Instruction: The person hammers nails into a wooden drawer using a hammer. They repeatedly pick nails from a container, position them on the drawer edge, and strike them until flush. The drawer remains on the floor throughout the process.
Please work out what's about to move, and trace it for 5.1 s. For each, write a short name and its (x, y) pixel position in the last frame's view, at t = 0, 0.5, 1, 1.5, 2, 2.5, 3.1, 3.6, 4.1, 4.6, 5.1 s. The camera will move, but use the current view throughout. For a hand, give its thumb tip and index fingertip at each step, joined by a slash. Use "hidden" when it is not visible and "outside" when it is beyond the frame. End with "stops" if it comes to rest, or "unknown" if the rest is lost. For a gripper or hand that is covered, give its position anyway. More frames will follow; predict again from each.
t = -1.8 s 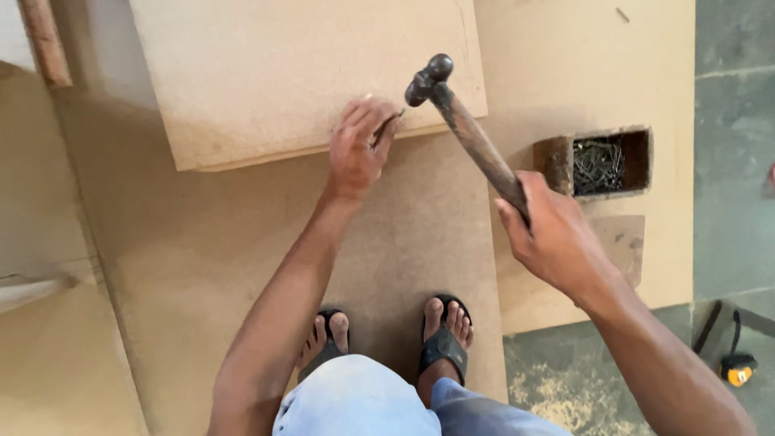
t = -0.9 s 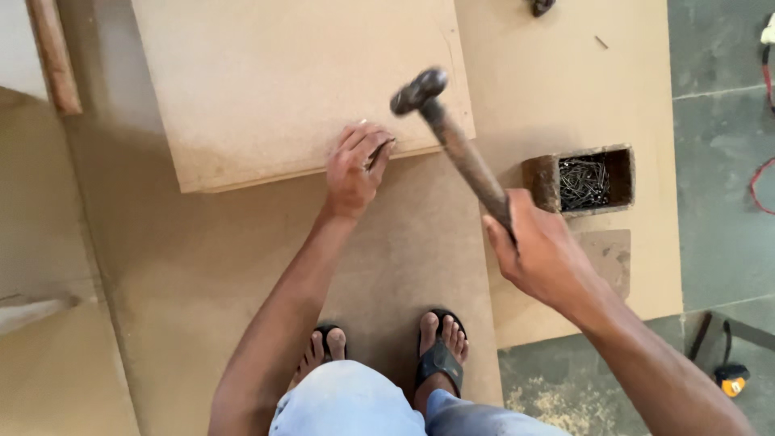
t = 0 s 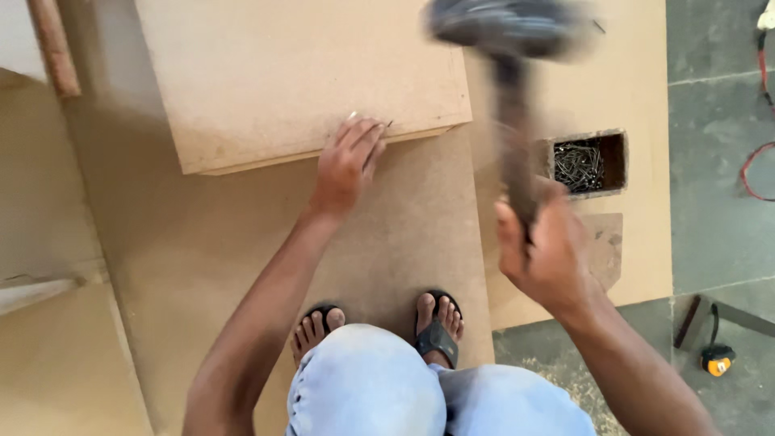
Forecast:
ball-peen hammer with wooden handle: (515, 127) (597, 128) (511, 145) (453, 181) (441, 177) (484, 157) (471, 171) (446, 179) (489, 132) (608, 191) (507, 167)
left hand: (382, 149)/(381, 133) (368, 202)/(362, 178) (365, 202)/(359, 188) (361, 197)/(355, 188) (358, 191)/(354, 181) (362, 188)/(357, 181) (359, 190)/(355, 185) (358, 194)/(357, 186) (362, 190)/(358, 185) stops
right hand: (494, 209)/(512, 196) (497, 218)/(506, 209) (480, 211)/(499, 199) (467, 200)/(487, 189) (453, 205)/(470, 198) (479, 220)/(489, 226) (468, 213)/(476, 209) (455, 219)/(468, 205) (477, 214)/(492, 197) (484, 233)/(502, 210) (467, 223)/(501, 184)

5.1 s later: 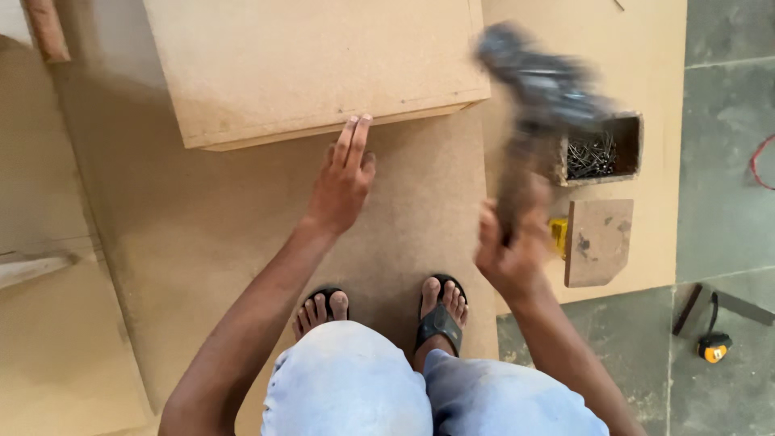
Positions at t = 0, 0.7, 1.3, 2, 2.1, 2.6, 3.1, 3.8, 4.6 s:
ball-peen hammer with wooden handle: (527, 151) (459, 151) (538, 132) (458, 226) (447, 230) stops
small steel nail: hidden hidden hidden hidden hidden hidden hidden (615, 135) (349, 203)
left hand: (370, 167)/(365, 161) (370, 167)/(366, 162) (373, 163)/(368, 159) (416, 138)/(405, 86) (428, 125)/(419, 70) (309, 148)/(281, 97) (187, 218)/(120, 185) (226, 218)/(217, 217) (348, 210)/(343, 198)
right hand: (480, 209)/(520, 170) (465, 204)/(483, 159) (484, 211)/(526, 175) (467, 261)/(482, 245) (458, 265)/(474, 245) (579, 179)/(590, 164) (590, 171)/(600, 160) (625, 150)/(618, 142) (360, 207)/(352, 162)

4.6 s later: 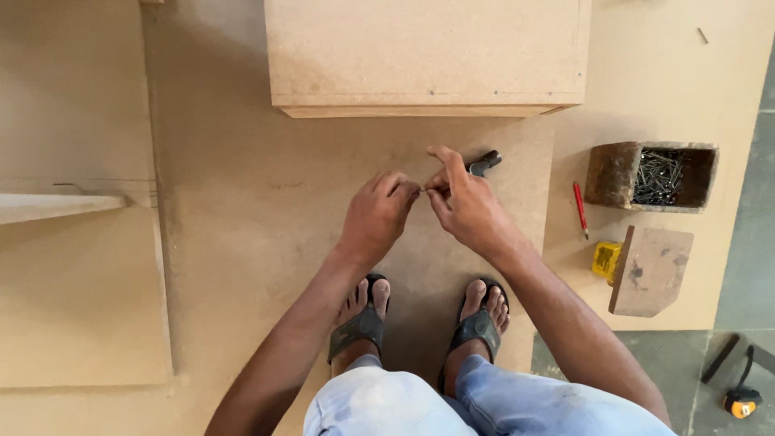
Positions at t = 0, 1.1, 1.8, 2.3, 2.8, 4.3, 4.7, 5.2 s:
ball-peen hammer with wooden handle: (487, 176) (494, 224) (494, 221) (494, 221) (487, 194) (459, 105) (444, 134) (495, 129)
small steel nail: (423, 189) (354, 84) (354, 84) (353, 85) (357, 89) (356, 98) (359, 102) (355, 113)
left hand: (420, 196)/(417, 183) (357, 94)/(349, 90) (356, 91)/(349, 86) (358, 93)/(352, 88) (358, 98)/(350, 89) (358, 107)/(353, 100) (359, 107)/(354, 101) (356, 113)/(351, 108)
right hand: (431, 194)/(434, 148) (491, 242)/(507, 216) (492, 240)/(507, 214) (492, 240)/(507, 218) (490, 230)/(504, 201) (489, 186)/(508, 161) (473, 196)/(490, 169) (500, 208)/(516, 194)

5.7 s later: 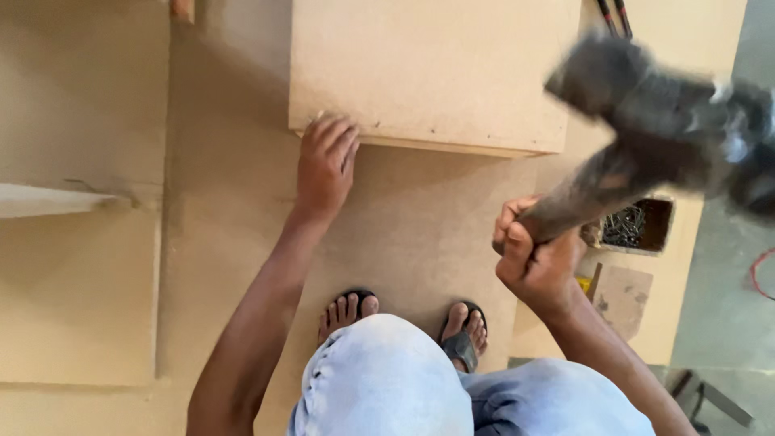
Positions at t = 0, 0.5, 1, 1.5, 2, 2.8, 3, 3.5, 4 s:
ball-peen hammer with wooden handle: (605, 182) (519, 152) (456, 167) (464, 137) (482, 151) (495, 154) (432, 170) (431, 163) (429, 150)
left hand: (358, 144)/(358, 126) (362, 180)/(357, 165) (358, 185)/(352, 177) (357, 175)/(354, 159) (355, 183)/(353, 162) (353, 178)/(352, 165) (351, 176)/(350, 166) (349, 173)/(349, 164) (347, 166)/(347, 158)
right hand: (497, 221)/(505, 223) (494, 196)/(510, 183) (468, 206)/(485, 194) (487, 191)/(502, 186) (465, 201)/(481, 187) (474, 210)/(488, 207) (438, 209)/(454, 203) (436, 198)/(450, 194) (435, 198)/(449, 194)

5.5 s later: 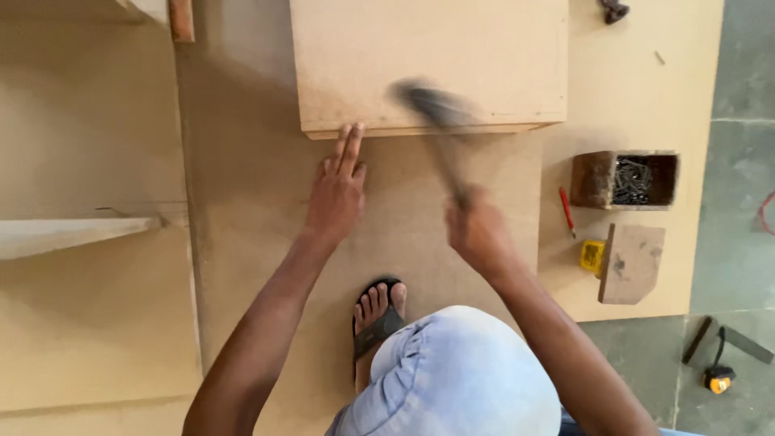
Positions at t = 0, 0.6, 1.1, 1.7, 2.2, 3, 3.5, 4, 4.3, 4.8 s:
ball-peen hammer with wooden handle: (451, 170) (432, 166) (431, 165) (496, 176) (453, 169) (432, 247) stops
left hand: (358, 185)/(357, 177) (357, 181)/(355, 162) (358, 181)/(358, 170) (362, 183)/(361, 170) (358, 183)/(356, 158) (313, 217)/(296, 189) stops
right hand: (449, 203)/(465, 197) (442, 212)/(457, 207) (440, 214)/(454, 200) (459, 214)/(463, 212) (448, 214)/(462, 208) (433, 254)/(448, 231) (303, 152)/(324, 102) (349, 145)/(376, 104) (375, 139)/(401, 101) (467, 137)/(507, 105)

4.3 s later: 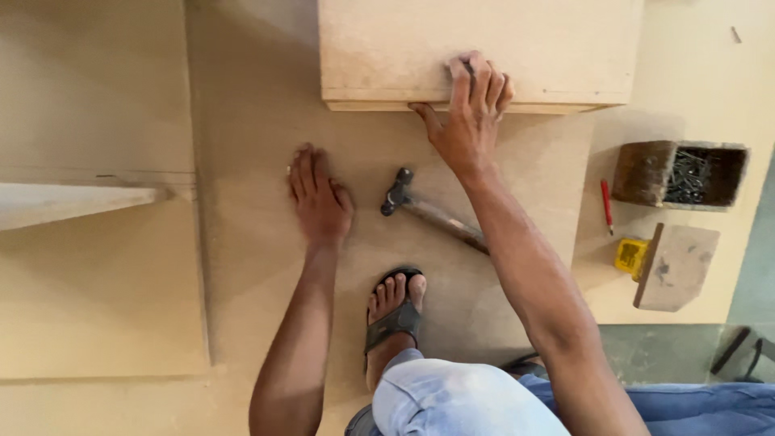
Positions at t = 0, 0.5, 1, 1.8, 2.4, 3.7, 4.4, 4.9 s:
ball-peen hammer with wooden handle: (458, 229) (458, 229) (458, 229) (458, 229) (458, 229) (522, 236) (566, 261) (543, 265)
left hand: (333, 184)/(319, 151) (337, 184)/(324, 152) (338, 185)/(326, 152) (336, 185)/(324, 152) (336, 185)/(324, 152) (581, 114)/(595, 46) (496, 208)/(489, 203) (509, 249)/(496, 254)
right hand: (414, 104)/(451, 61) (517, 112)/(571, 77) (576, 119)/(642, 86) (531, 117)/(618, 69) (574, 125)/(623, 77) (507, 238)/(528, 226) (550, 258)/(571, 255) (539, 265)/(546, 264)

